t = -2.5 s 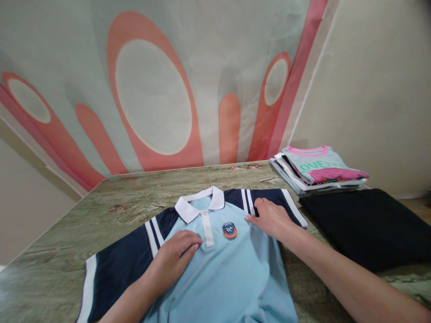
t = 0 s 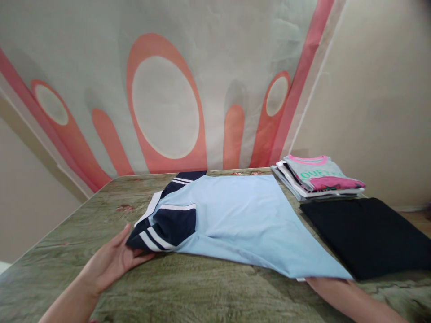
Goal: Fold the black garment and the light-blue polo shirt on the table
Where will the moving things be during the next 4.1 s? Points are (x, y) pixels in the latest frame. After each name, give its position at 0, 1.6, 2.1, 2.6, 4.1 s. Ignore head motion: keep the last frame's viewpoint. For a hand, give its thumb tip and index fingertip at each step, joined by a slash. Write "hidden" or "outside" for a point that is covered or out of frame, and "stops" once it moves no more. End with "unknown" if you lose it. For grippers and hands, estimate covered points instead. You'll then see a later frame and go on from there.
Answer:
light-blue polo shirt with navy sleeves: (232, 215) (221, 224) stops
left hand: (139, 227)/(151, 227) (122, 276)/(125, 277) outside (181, 209)/(180, 198) (216, 199)/(216, 190)

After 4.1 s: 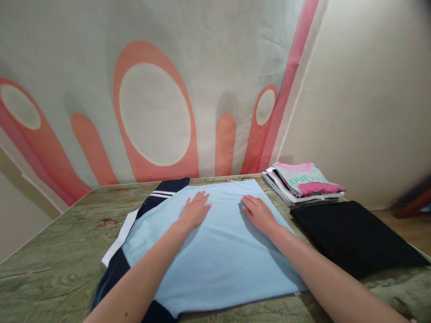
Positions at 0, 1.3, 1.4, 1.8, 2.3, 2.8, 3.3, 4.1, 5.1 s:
left hand: (209, 208)/(209, 198) (224, 197)/(223, 189) (205, 194)/(205, 187) (236, 201)/(236, 192) (196, 192)/(196, 184) (192, 192)/(195, 187) (196, 195)/(194, 187) (210, 216)/(210, 205) (176, 239)/(178, 222)
right hand: (246, 207)/(241, 199) (258, 190)/(249, 184) (258, 190)/(250, 184) (253, 192)/(244, 186) (251, 192)/(245, 187) (223, 190)/(222, 186) (239, 186)/(242, 180) (230, 198)/(229, 189) (243, 228)/(241, 213)

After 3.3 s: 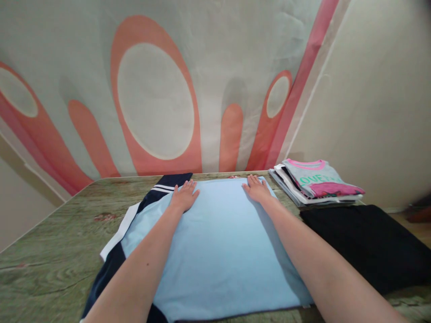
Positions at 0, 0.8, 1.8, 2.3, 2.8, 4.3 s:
left hand: (198, 191)/(197, 183) (213, 216)/(214, 204) (176, 239)/(178, 220) (179, 301)/(192, 271) (217, 273)/(221, 242) (108, 253)/(104, 259)
right hand: (245, 184)/(248, 177) (235, 197)/(234, 187) (249, 231)/(246, 214) (267, 310)/(258, 267) (249, 263)/(249, 232) (250, 285)/(238, 269)

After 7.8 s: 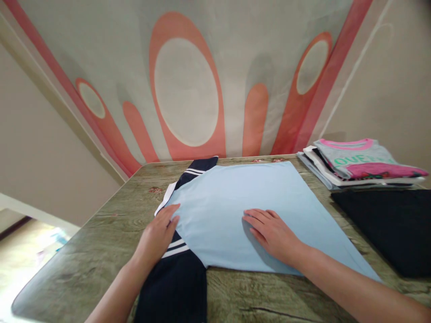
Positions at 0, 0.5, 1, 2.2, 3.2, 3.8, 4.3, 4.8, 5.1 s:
left hand: (176, 223)/(177, 211) (173, 252)/(177, 235) (170, 234)/(170, 225) (203, 196)/(198, 183) (177, 183)/(178, 183) (174, 181)/(174, 184) (176, 180)/(176, 181) (200, 171)/(196, 169) (201, 169)/(198, 165)
right hand: (253, 229)/(242, 221) (253, 230)/(242, 221) (253, 229)/(242, 221) (246, 210)/(239, 199) (255, 201)/(247, 192) stops

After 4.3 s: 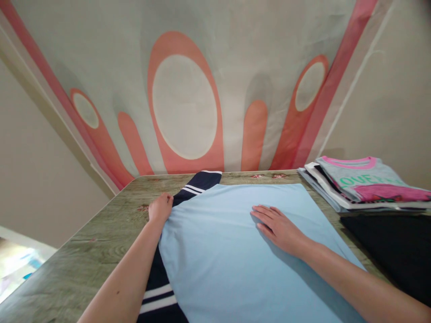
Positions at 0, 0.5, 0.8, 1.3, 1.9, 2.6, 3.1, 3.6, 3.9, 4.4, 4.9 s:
left hand: (171, 198)/(172, 197) (198, 187)/(194, 184) (199, 185)/(196, 180) (218, 179)/(214, 174) (218, 174)/(216, 171) (218, 175)/(216, 171) (218, 182)/(217, 175) (218, 190)/(218, 181) (216, 187)/(216, 179) (207, 210)/(208, 198) (206, 228)/(209, 212)
right hand: (260, 226)/(250, 214) (261, 226)/(251, 214) (261, 225)/(251, 214) (261, 224)/(251, 213) (261, 224)/(252, 212) (261, 224)/(252, 212) (280, 208)/(282, 197) (266, 190)/(264, 182) (278, 185)/(277, 177) (280, 186)/(278, 180) (274, 205)/(271, 193)

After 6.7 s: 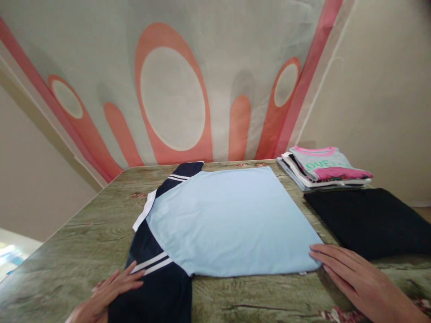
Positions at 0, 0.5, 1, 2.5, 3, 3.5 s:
light-blue polo shirt with navy sleeves: (215, 215) (217, 224) (218, 225) (220, 217) stops
right hand: (330, 275)/(314, 257) (327, 260)/(313, 250) (327, 257)/(323, 259) (301, 215)/(299, 219) (300, 214)/(308, 223) (299, 215)/(304, 217)

